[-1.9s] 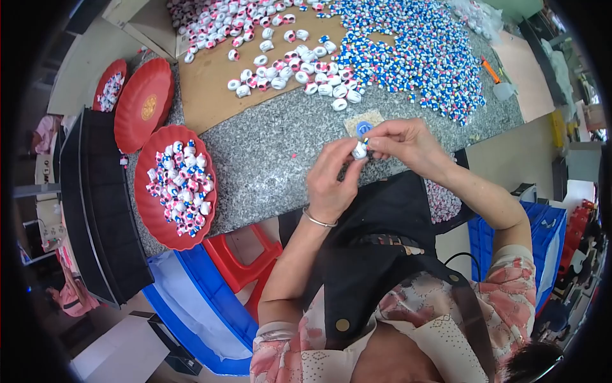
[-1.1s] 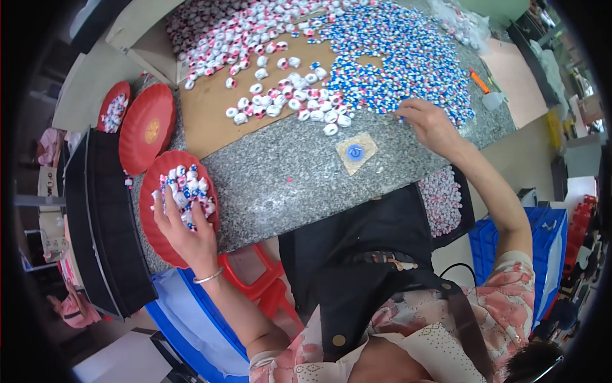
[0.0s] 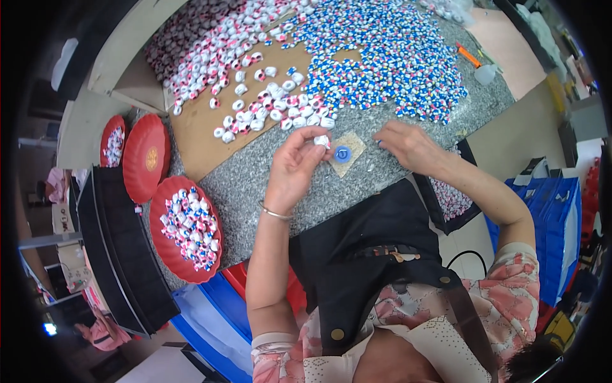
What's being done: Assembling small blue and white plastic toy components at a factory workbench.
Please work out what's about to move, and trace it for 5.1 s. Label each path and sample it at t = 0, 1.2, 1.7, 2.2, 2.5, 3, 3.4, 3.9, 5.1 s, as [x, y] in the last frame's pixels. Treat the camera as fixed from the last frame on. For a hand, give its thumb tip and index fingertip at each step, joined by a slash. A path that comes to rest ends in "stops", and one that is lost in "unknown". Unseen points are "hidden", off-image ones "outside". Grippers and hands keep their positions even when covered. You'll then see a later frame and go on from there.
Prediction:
small blue and white toy part: [378, 143] [385, 149] [386, 146] [397, 132] [377, 143] [358, 146] [342, 149] [344, 168] hidden
white and pink toy piece: hidden hidden hidden hidden hidden [279, 153] [308, 168] [338, 174] hidden
left hand: [326, 149]/[325, 130] outside [281, 161]/[285, 147] [299, 145]/[294, 136] [306, 125]/[307, 117] [286, 164]/[277, 143] [317, 177]/[303, 159] [341, 185]/[338, 163] [277, 168]/[272, 158]
right hand: [385, 146]/[380, 140] [388, 156]/[387, 146] [388, 153]/[386, 145] [401, 136]/[400, 131] [381, 145]/[377, 139] [362, 148]/[359, 148] [353, 149]/[346, 144] [348, 170]/[342, 167] [373, 109]/[368, 105]

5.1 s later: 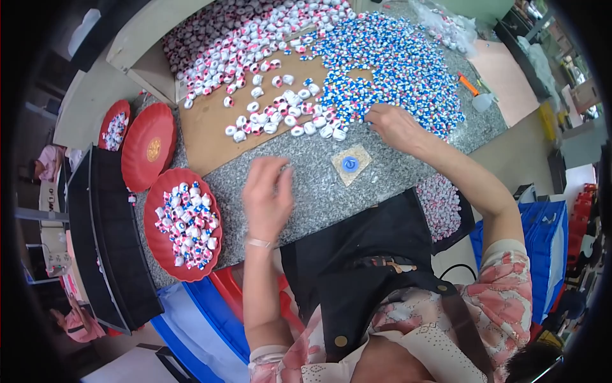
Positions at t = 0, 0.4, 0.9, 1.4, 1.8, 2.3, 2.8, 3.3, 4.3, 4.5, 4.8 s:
white and pink toy piece: [338, 135] [325, 155] [307, 182] [317, 189] [330, 180] [347, 201] [202, 220] hidden hidden hidden hidden
small blue and white toy part: hidden [375, 131] [382, 150] [348, 164] [350, 162] [353, 199] hidden hidden hidden hidden hidden
white and pink toy piece: [326, 131] [326, 131] [326, 131] [326, 131] [326, 131] [326, 131] [326, 131] [321, 149] [308, 191] [310, 194] [316, 187]
small blue and white toy part: hidden hidden hidden hidden hidden hidden hidden hidden [384, 149] [361, 161] [348, 165]
left hand: [285, 173]/[282, 163] [337, 140]/[343, 133] [315, 190]/[312, 169] [325, 201]/[316, 180] [333, 188]/[324, 172] [348, 203]/[356, 191] [214, 220]/[205, 208] [321, 139]/[321, 129] [315, 201]/[308, 177] [319, 203]/[310, 181] [324, 196]/[314, 178]
right hand: [375, 127]/[371, 122] [385, 138]/[378, 132] [388, 152]/[385, 146] [367, 163]/[361, 162] [357, 164]/[350, 158] [358, 199]/[352, 195] [357, 131]/[349, 125] [355, 139]/[344, 135] [387, 152]/[385, 147] [368, 163]/[365, 157] [363, 163]/[353, 160]

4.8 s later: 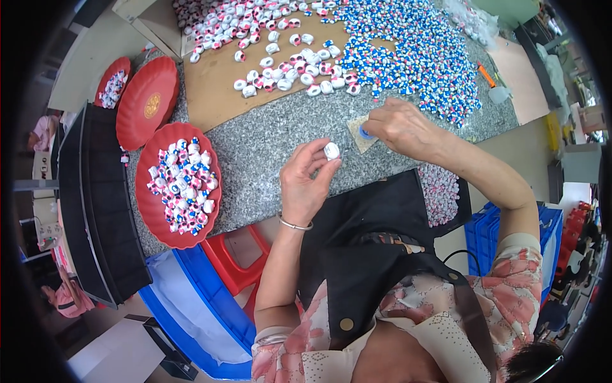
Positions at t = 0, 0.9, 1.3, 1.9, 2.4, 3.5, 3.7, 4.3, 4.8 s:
white and pink toy piece: [332, 150] [360, 173] [190, 174] hidden hidden hidden hidden hidden hidden
small blue and white toy part: [365, 132] [368, 169] hidden hidden hidden hidden hidden hidden hidden
white and pink toy piece: hidden hidden hidden hidden [312, 113] [332, 158] [332, 150] [359, 153] [353, 176]
small blue and white toy part: hidden hidden hidden hidden [400, 127] [375, 129] [373, 133] [367, 145] [362, 173]
left hand: [337, 162]/[329, 141] [358, 173]/[369, 165] [203, 176]/[192, 162] [353, 98]/[357, 93] [317, 122]/[316, 104] [337, 169]/[330, 146] [337, 165]/[329, 142] [358, 162]/[355, 140] [353, 180]/[365, 168]
right hand: [380, 133]/[371, 128] [371, 172]/[365, 169] [382, 96]/[376, 90] [405, 128]/[401, 124] [408, 130]/[399, 124] [388, 132]/[385, 128] [383, 132]/[377, 130] [373, 150]/[366, 148] [367, 178]/[358, 172]

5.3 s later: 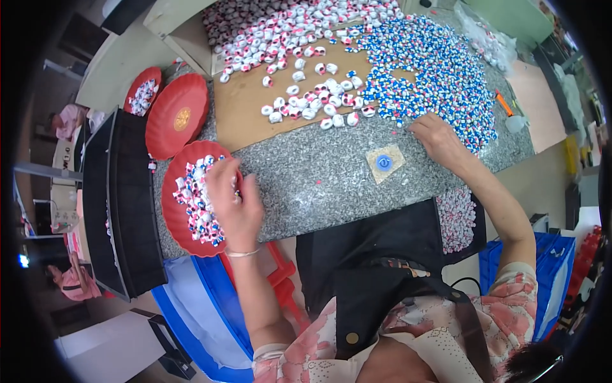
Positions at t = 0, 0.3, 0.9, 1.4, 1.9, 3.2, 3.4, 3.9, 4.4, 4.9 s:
white and pink toy piece: [326, 123] [327, 123] [340, 185] [349, 177] [380, 189] hidden hidden hidden hidden hidden
small blue and white toy part: hidden [414, 133] [395, 163] [381, 163] [389, 183] hidden hidden hidden hidden hidden
white and pink toy piece: [338, 121] [338, 121] [338, 121] [338, 121] [338, 121] [331, 152] [329, 157] [348, 189] [348, 183] [373, 182]
small blue and white toy part: hidden hidden hidden hidden hidden [416, 140] [419, 149] [390, 165] [382, 162] [379, 174]
left hand: [251, 180]/[240, 160] [328, 127]/[325, 115] [343, 193]/[340, 173] [355, 189]/[348, 167] [377, 196]/[383, 180] [339, 132]/[339, 115] [335, 163]/[332, 147] [349, 197]/[349, 176] [353, 196]/[347, 172] [372, 190]/[369, 170]
right hand: [420, 136]/[414, 130] [416, 138]/[412, 130] [403, 166]/[398, 160] [400, 167]/[395, 163] [393, 189]/[387, 182] [421, 143]/[418, 136] [420, 153]/[419, 145] [400, 168]/[397, 161] [399, 164]/[398, 164] [385, 179]/[379, 175]

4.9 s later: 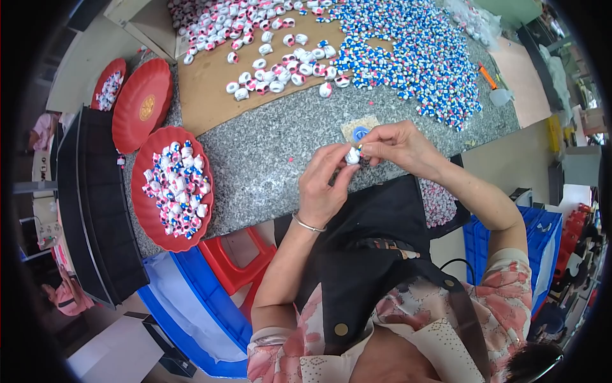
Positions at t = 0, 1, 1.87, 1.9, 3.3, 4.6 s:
white and pink toy piece: [326, 90] [326, 90] [326, 156] [329, 156] [327, 161] [351, 172]
small blue and white toy part: hidden hidden [394, 123] [393, 124] [373, 131] [358, 170]
left hand: [351, 165]/[347, 144] [240, 149]/[231, 134] [318, 161]/[327, 144] [319, 160]/[329, 144] [332, 172]/[327, 148] [348, 174]/[360, 168]
right hand: [365, 152]/[358, 148] [372, 88]/[363, 81] [400, 126]/[396, 117] [399, 126]/[396, 118] [385, 134]/[381, 129] [361, 175]/[352, 167]

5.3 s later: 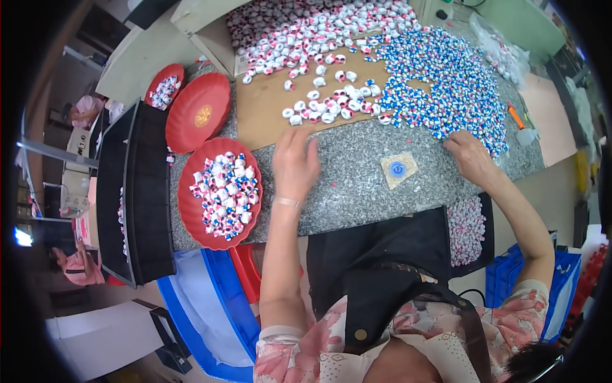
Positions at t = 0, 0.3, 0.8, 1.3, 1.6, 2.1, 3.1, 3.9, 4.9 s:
white and pink toy piece: hidden hidden [350, 188] [353, 192] [354, 192] [366, 184] [300, 194] hidden hidden
small blue and white toy part: hidden hidden [423, 161] [427, 166] [398, 167] [394, 168] [306, 187] hidden hidden
left hand: [311, 142]/[308, 130] [322, 120]/[320, 108] [353, 196]/[353, 176] [358, 202]/[355, 179] [358, 203]/[355, 180] [369, 193]/[364, 174] [302, 199]/[303, 184] [384, 125]/[389, 115] [360, 199]/[357, 174]
right hand: [458, 153]/[448, 146] [445, 151]/[438, 144] [424, 164]/[423, 156] [440, 173]/[430, 167] [410, 172]/[404, 166] [404, 172]/[398, 165] [412, 147]/[408, 139] [415, 128]/[410, 123] [425, 167]/[419, 161]

